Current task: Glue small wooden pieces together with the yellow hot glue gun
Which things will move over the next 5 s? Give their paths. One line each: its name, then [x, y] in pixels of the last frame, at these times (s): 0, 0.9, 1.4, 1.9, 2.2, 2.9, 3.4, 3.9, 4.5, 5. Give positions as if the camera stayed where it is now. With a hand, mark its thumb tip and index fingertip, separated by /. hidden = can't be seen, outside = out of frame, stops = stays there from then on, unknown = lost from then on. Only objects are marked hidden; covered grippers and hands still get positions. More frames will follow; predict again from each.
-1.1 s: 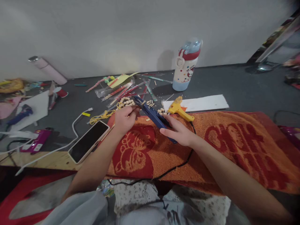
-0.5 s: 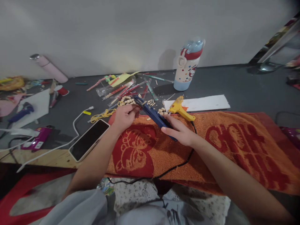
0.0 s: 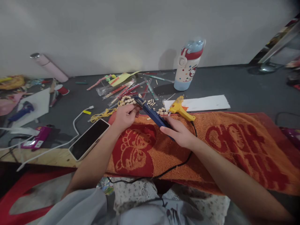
blue cutting pliers: [155, 117] [154, 115] [153, 116] [156, 112] [159, 110] [153, 117] [154, 119] [155, 118] stops
long thin wooden stick: [120, 120] [123, 115] [123, 115] [126, 112] [127, 109] [120, 118] [118, 120] stops
left hand: [138, 108]/[137, 116] [161, 122]/[158, 114] [161, 121]/[157, 115] [158, 118]/[154, 109] [139, 100]/[138, 98] [141, 107]/[143, 102] [140, 107]/[142, 104] [142, 106]/[142, 105] [139, 108]/[141, 112] [140, 108]/[140, 111]
right hand: [159, 127]/[157, 120] [157, 126]/[152, 118] [157, 127]/[153, 118] [160, 122]/[155, 119] [161, 120]/[161, 122] [158, 126]/[159, 131] [157, 128]/[158, 131] [158, 127]/[154, 119] [159, 128]/[156, 117] [159, 128]/[156, 116]

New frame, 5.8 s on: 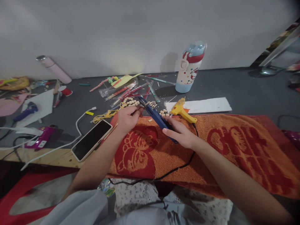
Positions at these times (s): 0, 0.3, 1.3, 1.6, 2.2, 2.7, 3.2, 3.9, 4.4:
long thin wooden stick: [120, 121] [120, 122] [119, 122] [119, 123] [120, 122] [122, 120] [126, 115] [124, 116] [122, 119]
left hand: [142, 109]/[143, 115] [142, 109]/[141, 117] [145, 108]/[141, 114] [145, 108]/[141, 115] [143, 108]/[141, 115] [144, 108]/[140, 107] [162, 119]/[160, 115] [161, 118]/[160, 117] [143, 108]/[141, 109]
right hand: [161, 129]/[158, 119] [161, 128]/[157, 121] [161, 129]/[157, 119] [161, 129]/[157, 121] [161, 127]/[159, 125] stops

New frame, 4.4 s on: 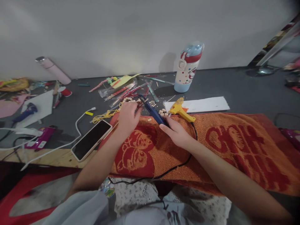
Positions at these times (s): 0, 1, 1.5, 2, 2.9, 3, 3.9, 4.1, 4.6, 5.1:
blue cutting pliers: [156, 116] [158, 117] [163, 112] [162, 113] [161, 115] stops
left hand: [142, 108]/[140, 109] [139, 108]/[140, 112] [141, 110]/[142, 105] [140, 112]/[142, 111] [139, 111]/[141, 110] [138, 112]/[141, 110] [137, 118]/[141, 114] [140, 117]/[140, 118] [143, 116]/[144, 117] [143, 118]/[142, 119]
right hand: [159, 124]/[157, 119] [161, 123]/[159, 124] [165, 119]/[165, 124] [164, 119]/[166, 126] [162, 121]/[164, 126] [162, 122]/[163, 126] [162, 122]/[165, 127] [162, 122]/[164, 126] [161, 122]/[162, 125] [161, 122]/[160, 123]

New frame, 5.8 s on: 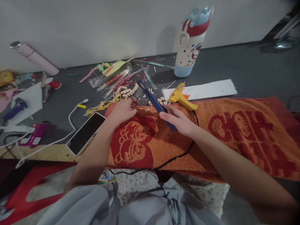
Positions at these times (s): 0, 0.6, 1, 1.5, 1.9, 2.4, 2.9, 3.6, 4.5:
blue cutting pliers: [157, 106] [156, 105] [156, 106] [155, 106] [155, 106] [155, 106] [155, 106] [156, 106] [150, 105]
small wooden piece: hidden hidden hidden hidden hidden hidden hidden [139, 104] [127, 92]
left hand: [134, 110]/[138, 106] [133, 112]/[136, 111] [140, 110]/[140, 109] [141, 111]/[139, 111] [142, 109]/[139, 109] [139, 108]/[141, 108] [139, 109]/[146, 109] [139, 105]/[141, 102] [135, 93]/[132, 95]
right hand: [158, 112]/[156, 112] [158, 113]/[156, 113] [158, 113]/[154, 110] [158, 113]/[154, 111] [158, 113]/[155, 111] [157, 114]/[155, 111] [157, 114]/[155, 111] [157, 114]/[154, 108] [156, 123]/[159, 105]

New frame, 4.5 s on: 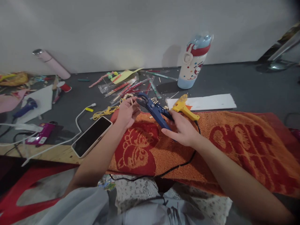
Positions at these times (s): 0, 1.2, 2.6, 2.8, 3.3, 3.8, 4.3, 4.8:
small wooden piece: [137, 100] [138, 104] [142, 103] [142, 101] [137, 103] [136, 103] [141, 101] [137, 102]
left hand: [144, 102]/[140, 102] [147, 102]/[137, 109] [147, 102]/[142, 108] [146, 100]/[143, 107] [148, 100]/[140, 107] [146, 102]/[139, 107] [144, 98]/[142, 106] [145, 99]/[138, 107]
right hand: [161, 130]/[164, 113] [163, 124]/[163, 114] [162, 123]/[160, 117] [163, 123]/[161, 116] [160, 128]/[161, 116] [161, 126]/[161, 116] [163, 121]/[160, 116] [160, 127]/[164, 112]

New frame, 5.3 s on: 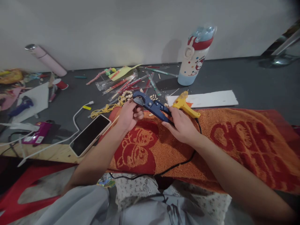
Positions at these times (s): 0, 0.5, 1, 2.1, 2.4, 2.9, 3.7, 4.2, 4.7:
blue cutting pliers: [154, 108] [155, 109] [158, 106] [153, 109] [153, 109] [153, 109] [167, 102] [155, 119] [152, 129]
small wooden piece: [134, 100] [135, 101] [139, 98] hidden hidden hidden [153, 111] [149, 113] [153, 111]
left hand: [144, 98]/[137, 105] [143, 101]/[136, 106] [142, 97]/[139, 106] [143, 100]/[137, 104] [142, 100]/[138, 104] [144, 99]/[139, 103] [154, 109]/[154, 115] [149, 116]/[147, 115] [154, 113]/[154, 115]
right hand: [162, 122]/[163, 110] [163, 122]/[162, 112] [164, 118]/[163, 114] [160, 126]/[160, 113] [160, 126]/[159, 113] [160, 124]/[159, 113] [169, 113]/[167, 117] [160, 135]/[163, 118] [160, 145]/[160, 121]

